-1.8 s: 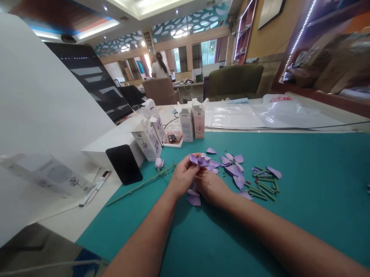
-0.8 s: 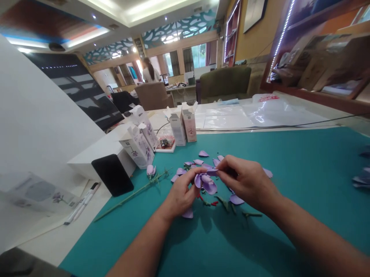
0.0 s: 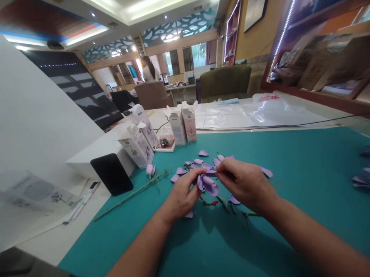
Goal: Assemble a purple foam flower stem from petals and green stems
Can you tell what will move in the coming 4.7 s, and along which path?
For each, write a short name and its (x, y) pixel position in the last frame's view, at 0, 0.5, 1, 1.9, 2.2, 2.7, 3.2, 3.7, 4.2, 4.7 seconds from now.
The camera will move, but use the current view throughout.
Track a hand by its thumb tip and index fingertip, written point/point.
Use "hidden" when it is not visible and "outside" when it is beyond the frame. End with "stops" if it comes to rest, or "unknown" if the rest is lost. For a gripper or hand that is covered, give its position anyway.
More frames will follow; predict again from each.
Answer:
purple flower head: (207, 184) (204, 178) (203, 178) (209, 183) (208, 182) (206, 178) (206, 179) (207, 180) (199, 171) (188, 162)
left hand: (202, 181)/(209, 174) (205, 179)/(211, 173) (204, 182)/(209, 181) (203, 189)/(213, 186) (204, 186)/(213, 185) (204, 183)/(211, 184) (205, 183)/(213, 182) (204, 185)/(213, 181) (201, 179)/(204, 180) (194, 174)/(195, 168)
right hand: (220, 172)/(220, 179) (214, 169)/(211, 172) (212, 172)/(204, 172) (208, 192)/(200, 179) (208, 193)/(199, 175) (209, 186)/(201, 171) (209, 187)/(199, 171) (209, 188)/(197, 176) (213, 174)/(207, 161) (235, 174)/(235, 178)

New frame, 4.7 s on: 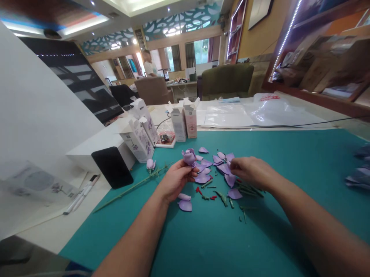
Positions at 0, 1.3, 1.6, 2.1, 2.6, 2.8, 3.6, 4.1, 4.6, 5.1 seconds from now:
purple flower head: (189, 157) (192, 161) (193, 162) (195, 162) (196, 164) (196, 164) (195, 162) (190, 161) (192, 162) (193, 163)
purple petal: (230, 158) (209, 169) (209, 169) (208, 170) (209, 171) (210, 171) (208, 168) (204, 167) (206, 170) (207, 171)
left hand: (195, 168)/(196, 163) (196, 169)/(199, 166) (198, 169)/(200, 167) (201, 168)/(202, 169) (202, 169)/(203, 169) (203, 168)/(203, 169) (201, 166)/(201, 167) (196, 166)/(197, 164) (198, 168)/(198, 166) (198, 168)/(199, 167)
right hand: (235, 171)/(233, 174) (210, 167)/(221, 177) (211, 167)/(222, 177) (210, 167)/(222, 178) (210, 169)/(223, 178) (210, 169)/(223, 178) (207, 168)/(219, 178) (234, 157)/(230, 157) (229, 167)/(228, 169) (233, 166)/(227, 163)

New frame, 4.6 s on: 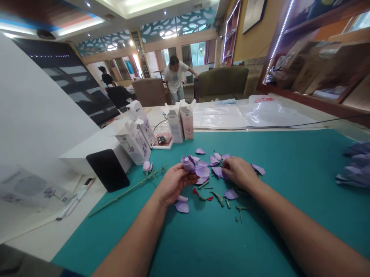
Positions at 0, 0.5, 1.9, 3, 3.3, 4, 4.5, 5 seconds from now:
purple flower head: (188, 163) (190, 164) (204, 177) (204, 176) (204, 177) (202, 178) (205, 176) (207, 171)
purple petal: (202, 171) (204, 172) (193, 186) (193, 186) (193, 186) (192, 186) (194, 185) (201, 180)
left hand: (194, 169)/(195, 167) (195, 170)/(195, 169) (106, 173)/(91, 163) (123, 170)/(84, 169) (124, 171)/(87, 170) (123, 170)/(87, 170) (172, 168)/(177, 169) (210, 168)/(206, 167)
right hand: (225, 168)/(224, 170) (229, 166)/(223, 164) (195, 181)/(195, 179) (195, 182)/(194, 174) (195, 182)/(194, 176) (193, 183)/(194, 177) (196, 182)/(195, 173) (204, 175)/(199, 162)

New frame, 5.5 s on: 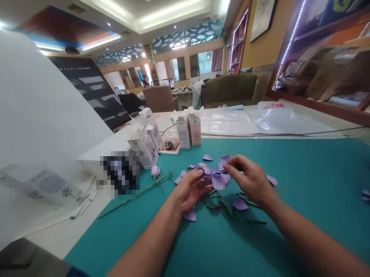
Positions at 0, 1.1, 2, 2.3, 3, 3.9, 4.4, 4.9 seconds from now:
purple petal: (217, 182) (214, 183) (215, 187) (215, 187) (215, 187) (209, 186) stops
purple petal: (224, 177) (220, 173) (218, 176) (218, 177) (217, 177) (214, 176) (215, 178) (217, 181)
purple petal: hidden hidden hidden hidden hidden (225, 180) (227, 181) (225, 167)
right hand: (223, 166)/(226, 169) (221, 167)/(230, 177) (220, 172)/(230, 182) (220, 172)/(230, 182) (218, 172)/(228, 182) (228, 178)/(224, 173) (232, 178)/(232, 180) (226, 168)/(228, 166)

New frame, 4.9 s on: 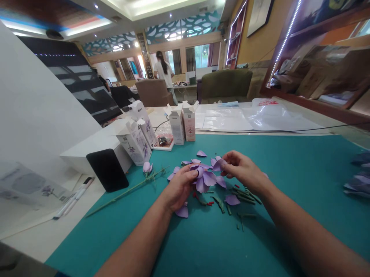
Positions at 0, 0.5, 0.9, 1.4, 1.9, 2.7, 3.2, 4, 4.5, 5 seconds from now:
purple petal: (218, 164) (216, 161) (212, 168) (212, 170) (210, 171) (210, 173) (210, 173) (207, 176) (210, 178) (210, 181)
purple petal: (221, 182) (221, 182) (221, 182) (221, 182) (221, 182) (221, 182) (221, 182) (221, 182) (217, 172) (215, 170)
left hand: (200, 172)/(204, 169) (200, 171)/(204, 167) (202, 172)/(205, 168) (200, 170)/(204, 172) (198, 169)/(203, 170) (201, 173)/(205, 173) (202, 173)/(207, 172) (192, 164)/(198, 165) (197, 168)/(199, 170) (202, 172)/(203, 175)
right hand: (219, 165)/(221, 163) (218, 163)/(221, 174) (214, 168)/(223, 176) (214, 167)/(226, 177) (213, 169)/(224, 179) (213, 172)/(224, 181) (214, 172)/(224, 181) (221, 178)/(219, 174) (223, 173)/(218, 171) (217, 164)/(221, 169)

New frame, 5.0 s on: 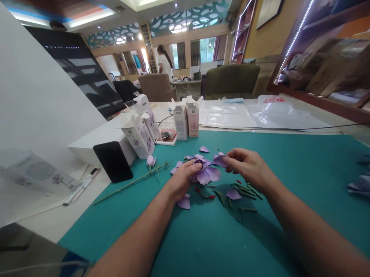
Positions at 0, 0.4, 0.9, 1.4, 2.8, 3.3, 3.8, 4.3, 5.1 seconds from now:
purple flower head: (202, 168) (204, 170) (205, 171) (206, 171) (200, 164) (198, 165) (194, 161) (195, 161) (193, 159)
purple petal: (220, 161) (218, 164) (217, 167) (217, 169) (210, 165) hidden hidden hidden hidden
left hand: (205, 165)/(206, 168) (206, 167)/(208, 168) (207, 168)/(209, 170) (209, 170)/(211, 168) (197, 158)/(201, 161) (196, 158)/(197, 160) (188, 155)/(193, 154) stops
right hand: (220, 158)/(224, 164) (218, 161)/(227, 172) (216, 163)/(226, 175) (217, 166)/(226, 177) (210, 164)/(217, 175) (207, 170)/(215, 180) unknown

